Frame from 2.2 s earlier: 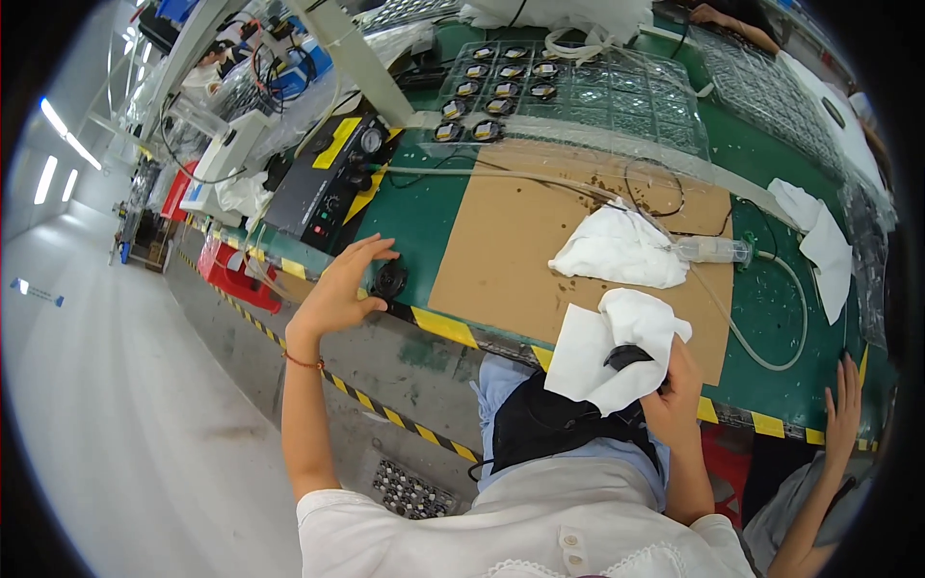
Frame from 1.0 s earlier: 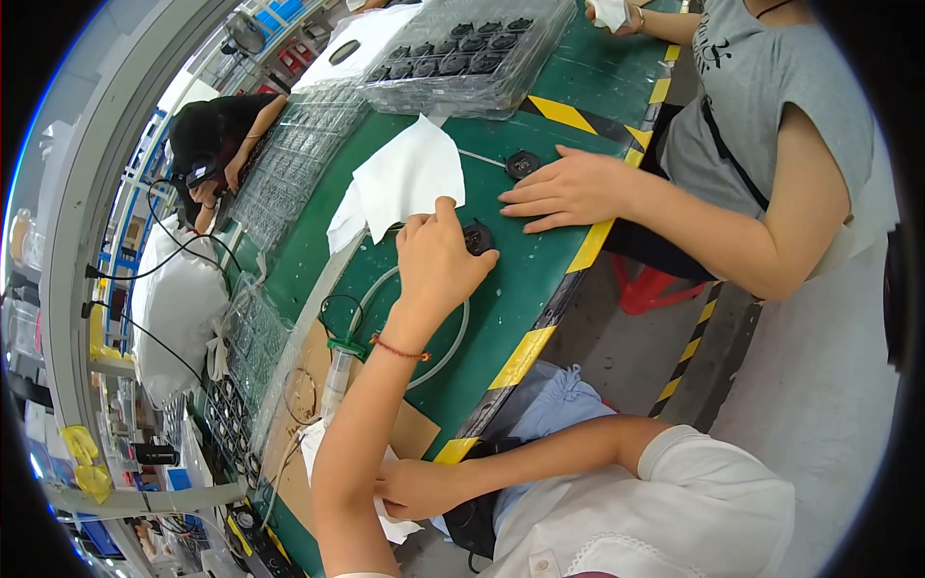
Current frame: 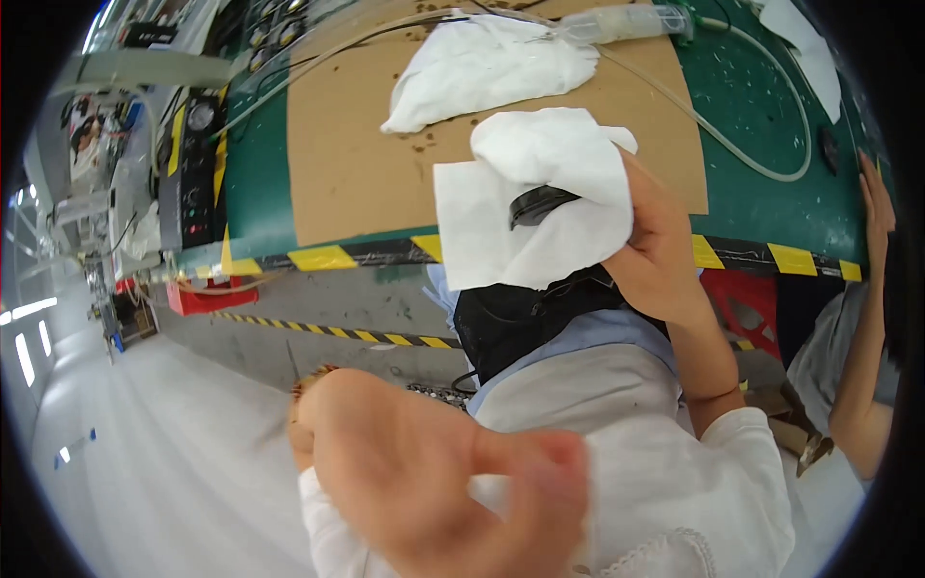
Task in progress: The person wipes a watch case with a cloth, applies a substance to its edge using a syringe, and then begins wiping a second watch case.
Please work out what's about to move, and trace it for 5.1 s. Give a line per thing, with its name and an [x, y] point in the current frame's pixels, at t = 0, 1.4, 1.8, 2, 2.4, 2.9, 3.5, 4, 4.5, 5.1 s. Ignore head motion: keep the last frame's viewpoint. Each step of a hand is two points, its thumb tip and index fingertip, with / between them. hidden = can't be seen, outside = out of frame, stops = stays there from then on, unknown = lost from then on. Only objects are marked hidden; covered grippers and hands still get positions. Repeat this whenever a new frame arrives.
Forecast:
black round watch case: [541, 205] [522, 214] [531, 215] [526, 196] [530, 197] [539, 190] [544, 195] [534, 204] [538, 196] [542, 194]
white wiping cloth: [542, 188] [556, 159] [567, 153] [577, 154] [573, 151] [575, 149] [571, 148] [569, 141] stops
left hand: [582, 416]/[556, 450] [555, 220]/[520, 188] [554, 221]/[498, 212] [541, 207]/[488, 204] [544, 208]/[494, 200] [550, 199]/[514, 168] [555, 208]/[538, 180] stops
right hand: [579, 219]/[562, 164] [555, 213]/[565, 147] [590, 178]/[605, 170] [616, 174]/[636, 169] [607, 224]/[575, 208] [610, 207]/[617, 174] [587, 227]/[574, 212] [588, 217]/[585, 190] [578, 235]/[570, 210] [583, 237]/[578, 207]

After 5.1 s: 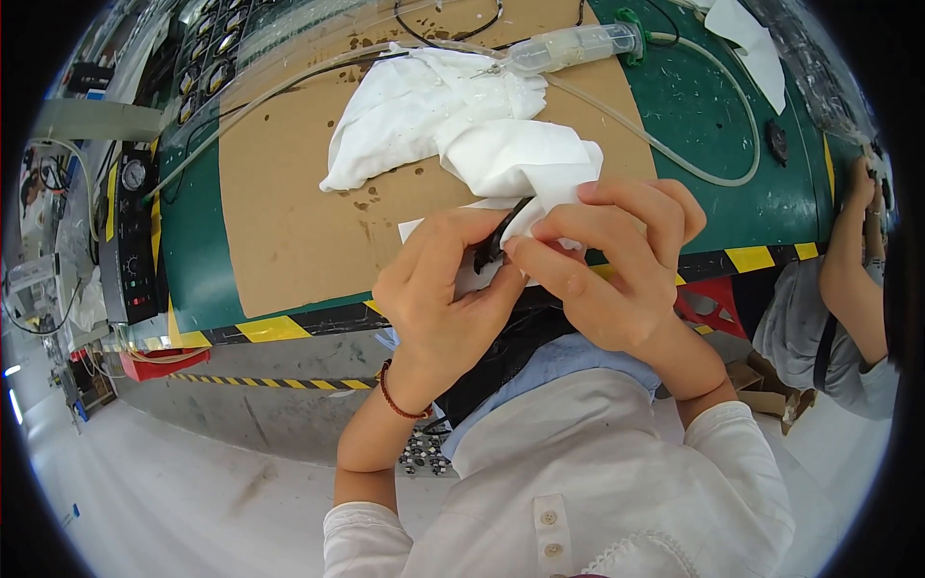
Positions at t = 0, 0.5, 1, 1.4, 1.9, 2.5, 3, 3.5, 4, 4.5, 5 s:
black round watch case: [499, 237] [502, 235] [499, 238] [493, 238] [489, 238] [490, 237] [479, 252] [477, 240] [480, 243] [497, 241] [479, 211]
left hand: [512, 244]/[497, 221] [510, 246]/[496, 224] [510, 246]/[495, 224] [505, 245]/[484, 232] [505, 243]/[478, 237] [505, 247]/[471, 244] [496, 250]/[469, 248] [477, 248]/[421, 194] [482, 248]/[442, 174] [463, 237]/[454, 204] [413, 200]/[431, 163]
right hand: [545, 277]/[541, 251] [548, 273]/[542, 249] [552, 270]/[548, 243] [549, 264]/[542, 240] [558, 238]/[538, 228] [569, 224]/[565, 205] [538, 242]/[522, 222] [559, 207]/[570, 181] [560, 211]/[575, 188] stops

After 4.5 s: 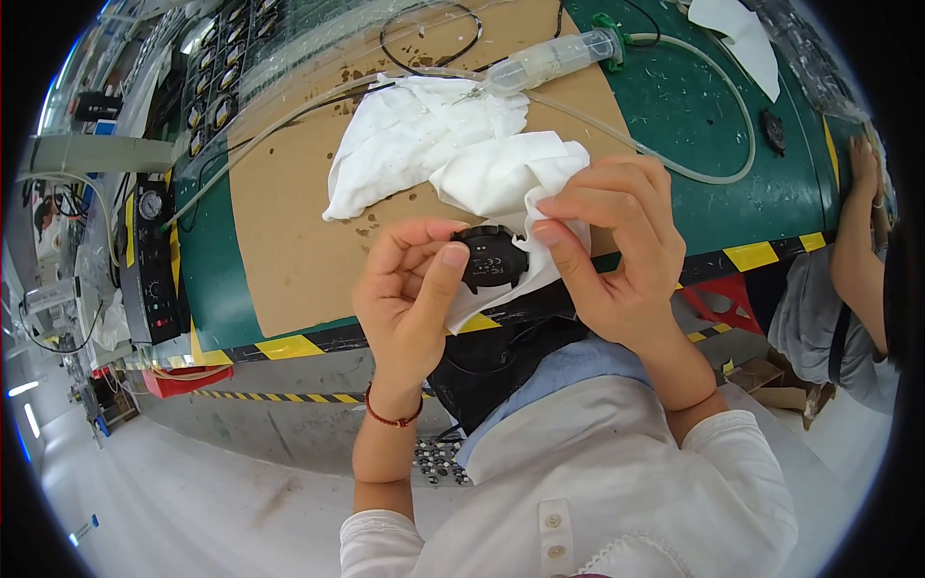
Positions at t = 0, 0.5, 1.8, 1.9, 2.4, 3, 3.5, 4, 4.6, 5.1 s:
black round watch case: [488, 259] [469, 231] hidden hidden hidden hidden hidden hidden outside hidden
white wiping cloth: [513, 191] [520, 191] [517, 198] [512, 204] [514, 202] [508, 211] [471, 205] [419, 219] [406, 200] hidden
left hand: [456, 256]/[446, 226] [406, 226]/[423, 188] [500, 249]/[484, 232] [497, 251]/[485, 235] [496, 247]/[483, 227] [489, 271]/[479, 239] [482, 268]/[445, 234] [392, 285]/[347, 265] unknown
right hand: [548, 227]/[558, 210] [549, 220]/[558, 205] [519, 263]/[520, 215] [511, 280]/[512, 217] [510, 267]/[521, 224] [544, 255]/[523, 243] [510, 268]/[487, 241] [497, 270]/[482, 241] [477, 287]/[463, 256] [598, 175]/[582, 129]

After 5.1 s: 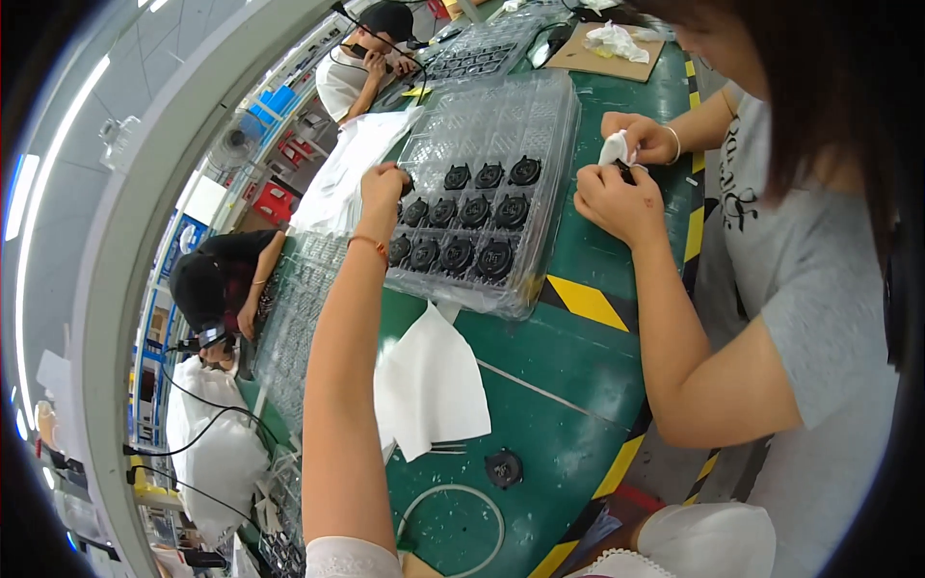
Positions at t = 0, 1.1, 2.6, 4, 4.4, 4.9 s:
clear dispensing syringe with green cap: [389, 563] [389, 563] hidden [365, 557] outside outside
right hand: outside outside outside [367, 562]/[374, 536] outside outside

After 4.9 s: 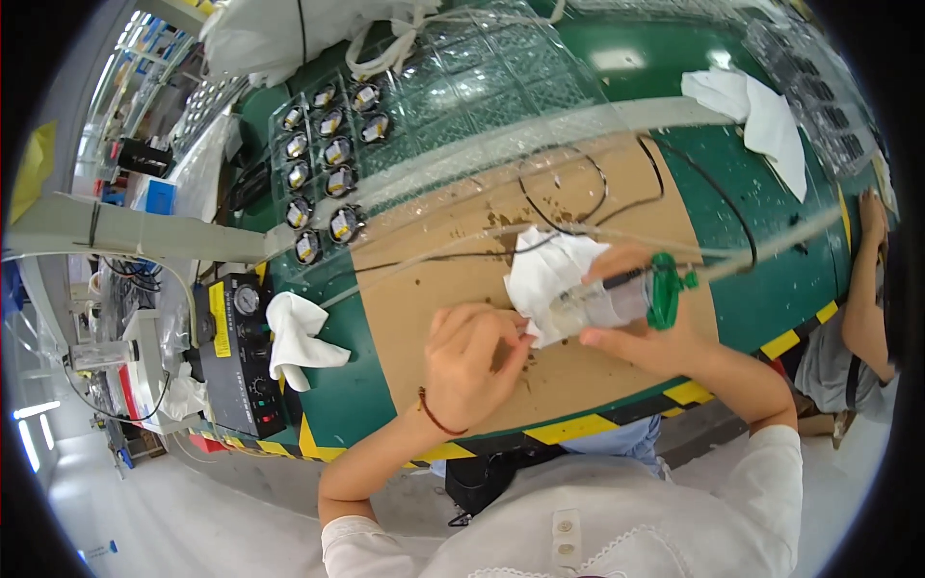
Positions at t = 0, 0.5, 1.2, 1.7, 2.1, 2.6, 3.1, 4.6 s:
clear dispensing syringe with green cap: [614, 299] [682, 213] [631, 203] [625, 192] [646, 226] [638, 294] [645, 282] [643, 257]
black round watch case: hidden hidden hidden [374, 106] [424, 342] [440, 410] hidden hidden
left hand: [518, 340]/[508, 343] [487, 252]/[485, 233] [411, 56]/[406, 22] [373, 97]/[378, 96] [413, 311]/[428, 303] [486, 435]/[489, 416] [497, 521]/[491, 516] [557, 532]/[563, 518]
right hand: [582, 337]/[598, 278] [667, 242]/[671, 189] [620, 224]/[624, 168] [604, 229]/[603, 164] [588, 264]/[616, 203] [592, 306]/[614, 244] [597, 285]/[621, 235] [609, 248]/[619, 213]

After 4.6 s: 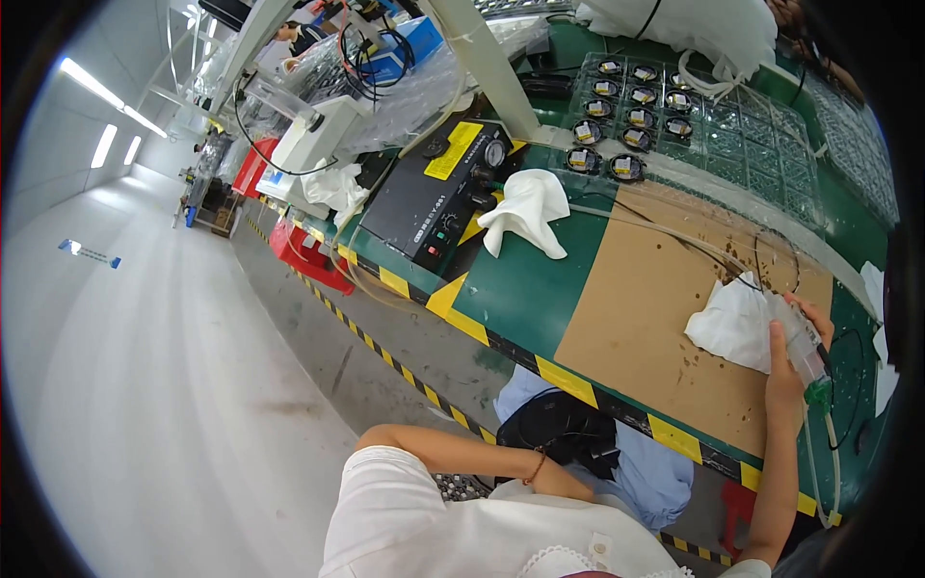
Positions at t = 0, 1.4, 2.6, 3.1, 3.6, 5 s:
clear dispensing syringe with green cap: [798, 344] [796, 351] [760, 369] stops
black round watch case: hidden [665, 390] [676, 377] stops
left hand: [565, 533]/[571, 527] [646, 397]/[689, 409] [675, 384]/[686, 368] [676, 384]/[688, 366] [679, 385]/[692, 366] [670, 388]/[690, 361]
right hand: [780, 326]/[800, 306] [765, 332]/[788, 313] [729, 405]/[761, 349] [731, 401]/[760, 347] [735, 399]/[764, 349] [741, 390]/[771, 349]

